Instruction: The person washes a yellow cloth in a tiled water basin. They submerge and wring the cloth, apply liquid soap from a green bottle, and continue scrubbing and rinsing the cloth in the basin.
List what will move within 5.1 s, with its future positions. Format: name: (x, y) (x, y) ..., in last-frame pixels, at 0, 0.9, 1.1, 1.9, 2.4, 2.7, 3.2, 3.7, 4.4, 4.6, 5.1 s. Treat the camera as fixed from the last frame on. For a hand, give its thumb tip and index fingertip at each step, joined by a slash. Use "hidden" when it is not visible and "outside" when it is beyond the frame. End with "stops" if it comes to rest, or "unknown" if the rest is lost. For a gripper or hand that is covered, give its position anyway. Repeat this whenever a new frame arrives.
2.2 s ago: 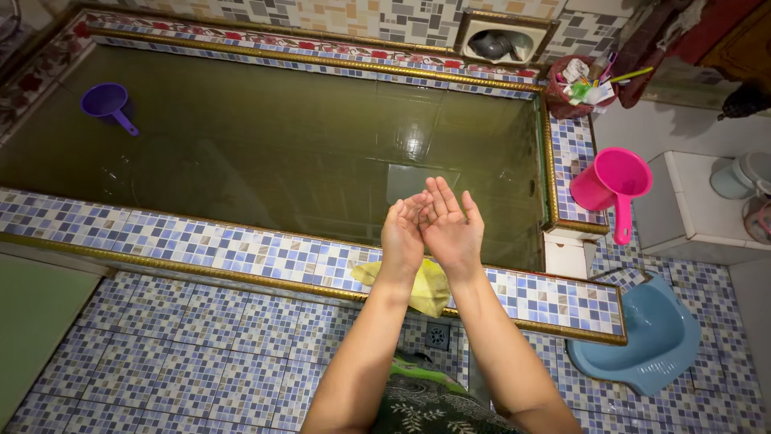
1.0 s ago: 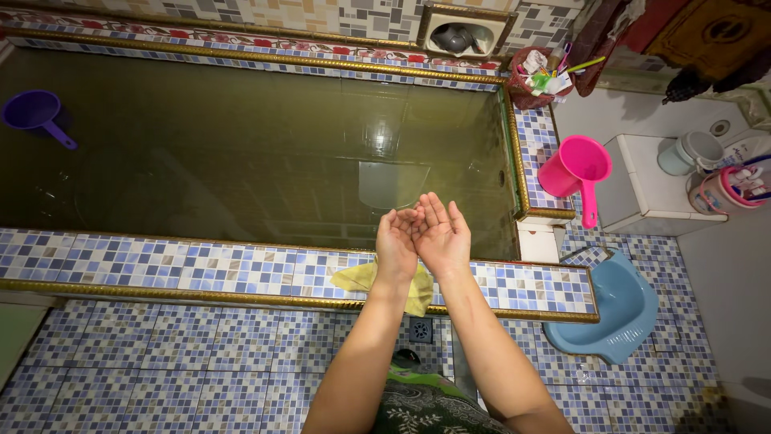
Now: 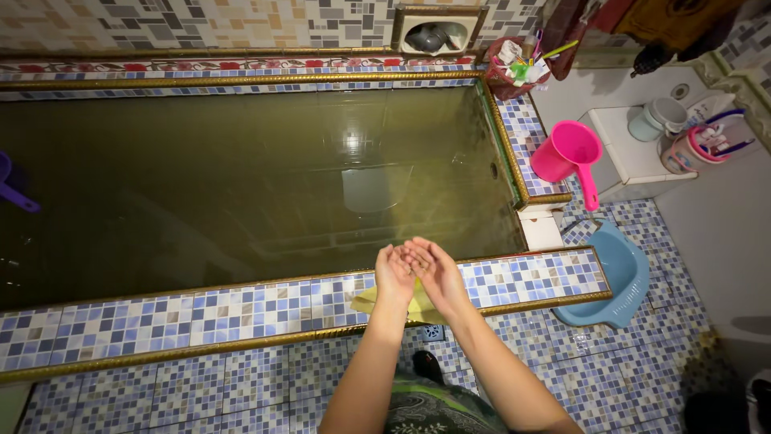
yellow cloth: (416, 304) (385, 216) (393, 223) (374, 166) (273, 147) (268, 197) (312, 216) (294, 198) (291, 185) (294, 220) (237, 112)
left hand: (389, 245)/(400, 249) (350, 200)/(362, 201) (374, 218)/(373, 217) (326, 195)/(324, 190) (218, 172)/(220, 161) (232, 222)/(230, 220) (294, 242)/(291, 242) (245, 180)/(244, 175) (272, 236)/(269, 211) (262, 219)/(266, 213) (208, 136)/(206, 137)
right hand: (434, 247)/(417, 241) (402, 197)/(396, 200) (404, 208)/(404, 210) (405, 136)/(397, 136) (335, 134)/(336, 134) (320, 210)/(319, 194) (340, 242)/(337, 226) (344, 155)/(352, 160) (319, 212)/(311, 203) (316, 197)/(315, 196) (285, 128)/(280, 115)

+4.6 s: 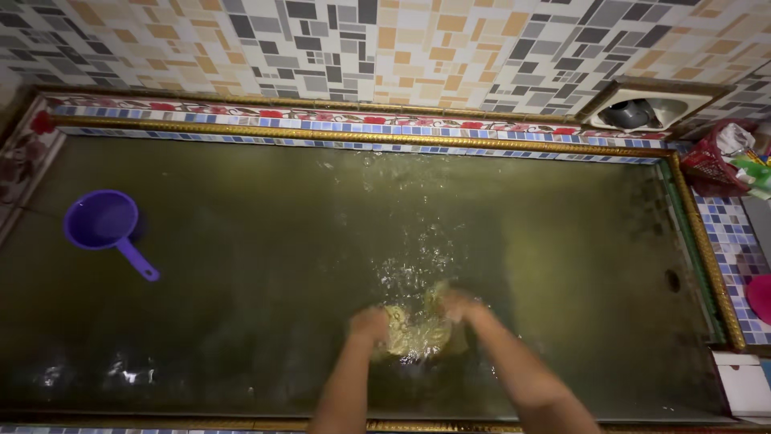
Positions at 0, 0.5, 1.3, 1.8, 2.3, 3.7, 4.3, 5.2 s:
yellow cloth: (416, 330) (398, 222) (411, 333) (277, 271) (128, 323) (163, 267) (138, 279) (127, 250)
purple plastic water dipper: (102, 221) (102, 221) (102, 221) (102, 221) (102, 221) (94, 216) (121, 210) (111, 281)
left hand: (380, 324)/(384, 316) (358, 251)/(354, 249) (385, 343)/(382, 341) (222, 335)/(214, 299) (75, 311)/(104, 303) (101, 290)/(98, 292) (51, 287)/(60, 277) (21, 301)/outside
right hand: (444, 305)/(441, 301) (452, 250)/(445, 230) (435, 321)/(416, 316) (256, 298)/(260, 273) (11, 408)/outside (91, 232)/(88, 250) (108, 248)/(128, 240) (136, 318)/(158, 336)

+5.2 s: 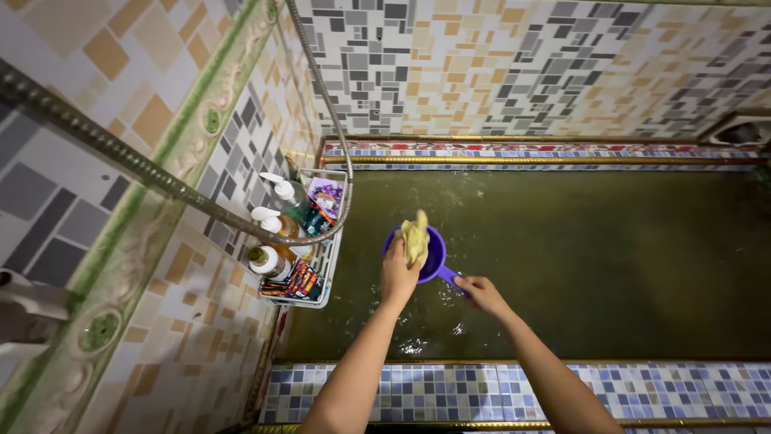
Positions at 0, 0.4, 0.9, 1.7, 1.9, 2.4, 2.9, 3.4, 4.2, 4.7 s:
yellow cloth: (416, 239) (498, 414) stops
purple plastic water dipper: (422, 257) (409, 271) (372, 273) (376, 293) (429, 319) (514, 412) outside stops
green liquid soap pouch: (293, 169) (293, 169) (293, 169) (344, 162) (428, 231) (525, 346) (502, 388) (516, 398) (543, 417) (546, 415)
left hand: (420, 257)/(404, 236) (384, 271)/(362, 260) (366, 293)/(370, 282) (370, 315)/(373, 311) (418, 336)/(420, 338) (487, 416)/(484, 407) (467, 376)/(483, 375) (515, 408)/(501, 395) (523, 427)/(533, 410) (540, 427)/(549, 417)
right hand: (456, 278)/(463, 293) (452, 291)/(457, 306) (357, 217)/(353, 198) (362, 164)/(356, 158) (441, 219)/(438, 215) (549, 337)/(547, 339) (535, 394)/(536, 399) (534, 406)/(537, 407) (544, 418)/(538, 409) (530, 403)/(532, 409)

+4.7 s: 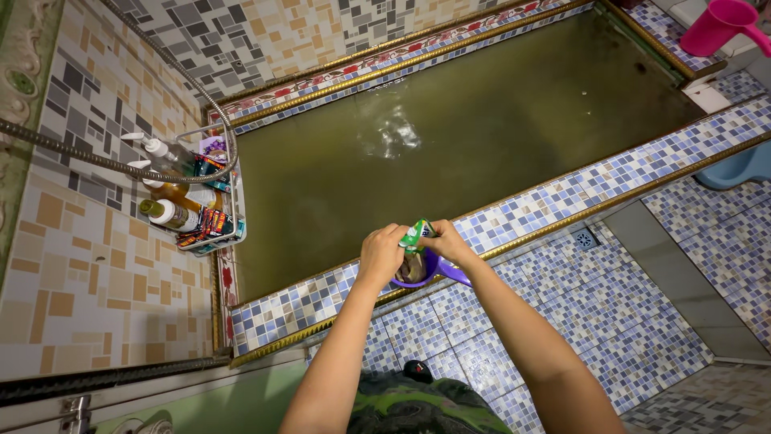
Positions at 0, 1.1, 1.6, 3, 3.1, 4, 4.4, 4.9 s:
yellow cloth: (412, 268) (412, 268) (412, 268) (394, 251) (391, 246) hidden hidden hidden
green liquid soap pouch: (416, 236) (411, 240) (398, 244) (324, 212) (292, 195) (171, 115) (181, 130) (175, 137)
left hand: (403, 241)/(408, 231) (401, 243)/(401, 236) (393, 252)/(388, 238) (315, 206)/(309, 202) (281, 184)/(272, 182) (151, 103)/(147, 104) (155, 115)/(155, 118) (167, 120)/(172, 123)
right hand: (416, 240)/(420, 245) (408, 248)/(407, 249) (411, 253)/(412, 255) (389, 267)/(380, 251) (386, 264)/(377, 249) (383, 268)/(377, 249) stops

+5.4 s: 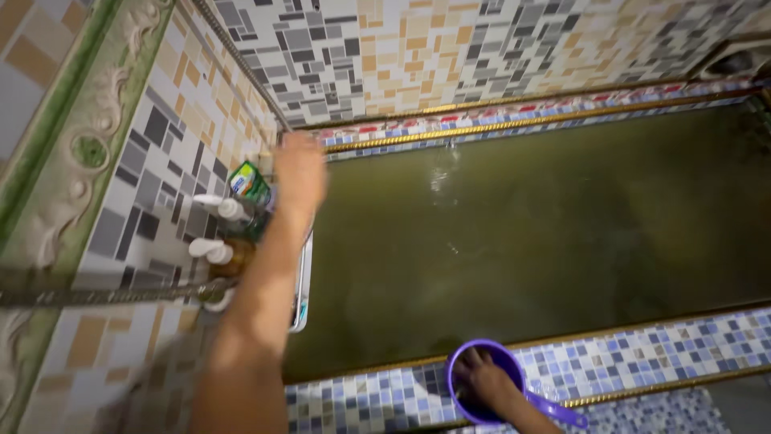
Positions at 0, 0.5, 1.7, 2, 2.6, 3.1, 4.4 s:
yellow cloth: hidden (477, 391) (513, 389) (508, 411) (533, 424) (530, 409) (518, 398)
purple plastic water dipper: (485, 381) (492, 383) (533, 411) (545, 426) outside stops
left hand: (311, 164)/(311, 154) (469, 384)/(467, 366) outside outside/(487, 418) (527, 425)/(526, 398) (485, 404)/(484, 395) (485, 358)/(501, 356)
right hand: (466, 387)/(454, 366) (477, 372)/(477, 364) (505, 418)/(498, 410) (502, 387)/(503, 390) (537, 404)/(536, 399) (571, 361)/(568, 359) (521, 373)/(526, 369)

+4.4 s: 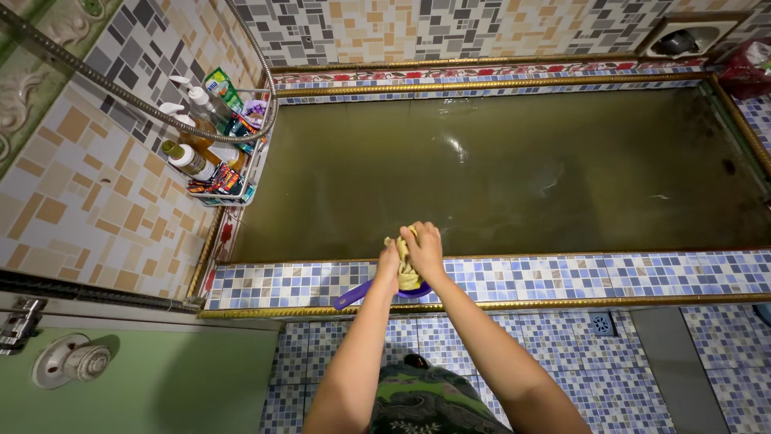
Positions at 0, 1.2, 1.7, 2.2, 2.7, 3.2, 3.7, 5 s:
yellow cloth: (406, 262) (408, 262) (413, 252) (410, 251) (417, 246) (437, 240) (445, 221) (444, 231)
left hand: (392, 238)/(407, 242) (398, 242)/(407, 245) (404, 230)/(398, 224) (393, 246)/(392, 230) (405, 236)/(404, 236) (416, 217)/(419, 214) (444, 242)/(426, 205) (403, 229)/(400, 224)
right hand: (403, 230)/(409, 230) (402, 246)/(396, 238) (411, 238)/(410, 236) (429, 240)/(418, 226) (435, 228)/(435, 235) (447, 210)/(440, 206) (443, 199)/(430, 194) (450, 203)/(452, 193)

